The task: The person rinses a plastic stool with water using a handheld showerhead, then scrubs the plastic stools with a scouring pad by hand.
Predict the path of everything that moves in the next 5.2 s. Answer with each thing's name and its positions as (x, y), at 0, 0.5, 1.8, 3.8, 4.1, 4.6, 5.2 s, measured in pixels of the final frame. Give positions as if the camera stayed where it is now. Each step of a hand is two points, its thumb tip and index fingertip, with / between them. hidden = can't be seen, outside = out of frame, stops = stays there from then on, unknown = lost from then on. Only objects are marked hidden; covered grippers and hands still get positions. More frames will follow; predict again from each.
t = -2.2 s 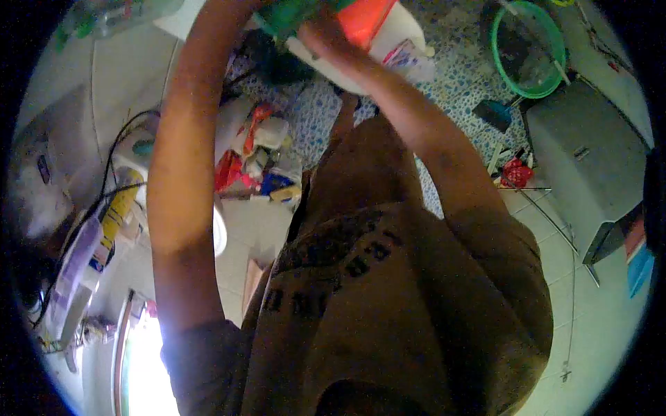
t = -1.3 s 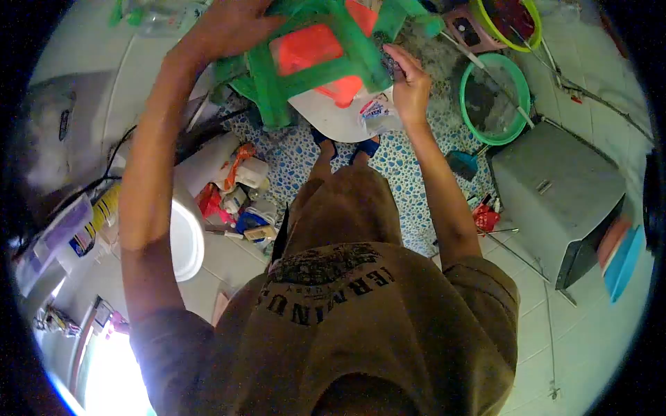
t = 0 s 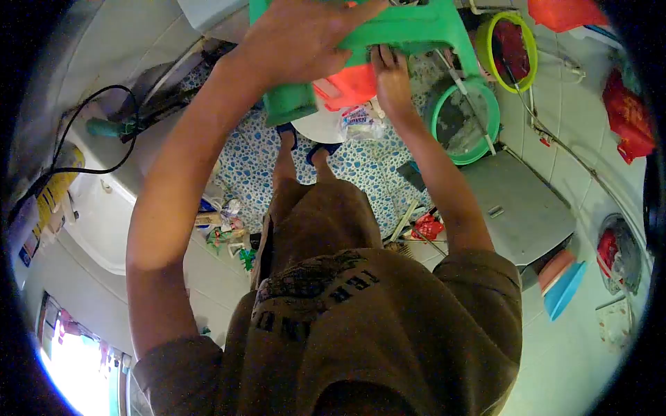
green plastic stool: (369, 26) (371, 45) (354, 63) (426, 85) (359, 47) (329, 46) (336, 51)
steel wool scouring pad: (383, 50) (396, 60) (325, 71) (334, 81) (335, 76) (334, 84) (353, 77)
left hand: (331, 48)/outside (337, 45)/outside (361, 38)/outside (457, 19)/outside (308, 67)/(320, 31) (276, 23)/(287, 10) (297, 19)/(319, 8)
right hand: (379, 66)/(374, 45) (393, 69)/(386, 50) (336, 76)/(329, 65) (339, 93)/(333, 81) (336, 90)/(331, 78) (336, 83)/(337, 74) (350, 71)/(349, 62)

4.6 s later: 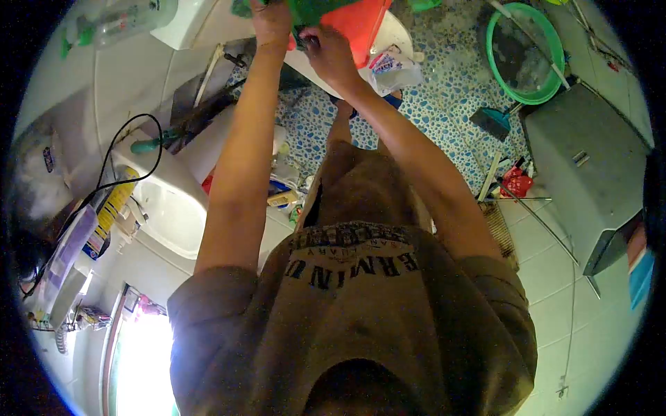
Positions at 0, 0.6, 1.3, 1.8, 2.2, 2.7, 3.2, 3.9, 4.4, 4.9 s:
green plastic stool: (317, 6) (306, 8) outside outside outside outside outside outside outside outside
steel wool scouring pad: (304, 38) (315, 24) hidden hidden hidden (292, 16) (395, 60) (283, 19) outside outside
left hand: (257, 9)/outside (253, 1)/outside (274, 5)/outside (284, 6)/outside (281, 8)/outside outside outside outside outside outside
right hand: (307, 36)/(301, 28) (310, 19)/(301, 13) outside outside outside (304, 8)/(303, 4) (389, 64)/(390, 47) (281, 27)/(278, 17) outside outside

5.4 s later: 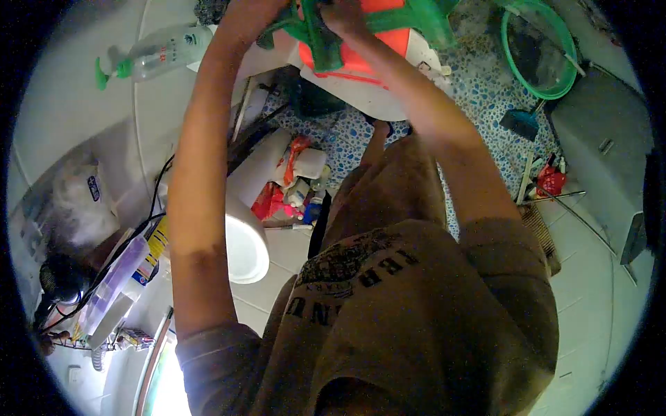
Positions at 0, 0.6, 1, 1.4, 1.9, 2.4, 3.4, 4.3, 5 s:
green plastic stool: (364, 12) (358, 24) (342, 24) (339, 30) (351, 23) (350, 22) (335, 25) (350, 6) (348, 23)
steel wool scouring pad: (324, 8) (314, 46) (327, 33) (329, 52) (333, 51) (335, 42) hidden (388, 14) hidden
left hand: outside outside outside outside outside outside outside (299, 6)/outside (312, 25)/outside
right hand: (318, 23)/(316, 20) (312, 51)/(311, 42) (324, 52)/(317, 38) (332, 68)/(329, 57) (329, 51)/(323, 38) (348, 35)/(345, 20) (352, 29)/(345, 22) (385, 17)/(382, 3) (329, 9)/(324, 0)

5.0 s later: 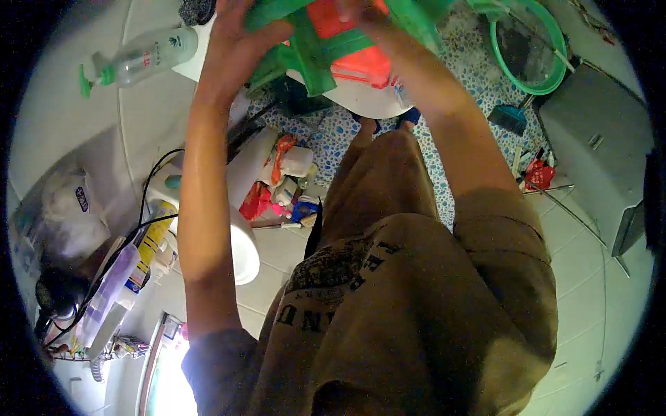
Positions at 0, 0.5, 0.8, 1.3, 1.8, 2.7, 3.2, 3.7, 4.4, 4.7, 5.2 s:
green plastic stool: (333, 26) (341, 28) (337, 29) (333, 21) (334, 6) (332, 30) (333, 24) (344, 22) (358, 20) (353, 21) (346, 24)
steel wool scouring pad: hidden hidden hidden (361, 20) (346, 31) (323, 48) (308, 35) (332, 43) (317, 35) (319, 42) (335, 66)
left hand: (296, 29)/outside (291, 19)/outside (297, 12)/outside outside (259, 12)/(244, 3) outside outside outside (304, 2)/outside outside outside
right hand: (314, 9)/outside (302, 15)/(296, 5) (313, 10)/outside (369, 39)/(354, 26) (368, 50)/(351, 37) (329, 50)/(319, 42) (305, 19)/(298, 10) (336, 46)/(328, 37) (315, 45)/(314, 35) (324, 42)/(316, 31) (340, 67)/(329, 57)

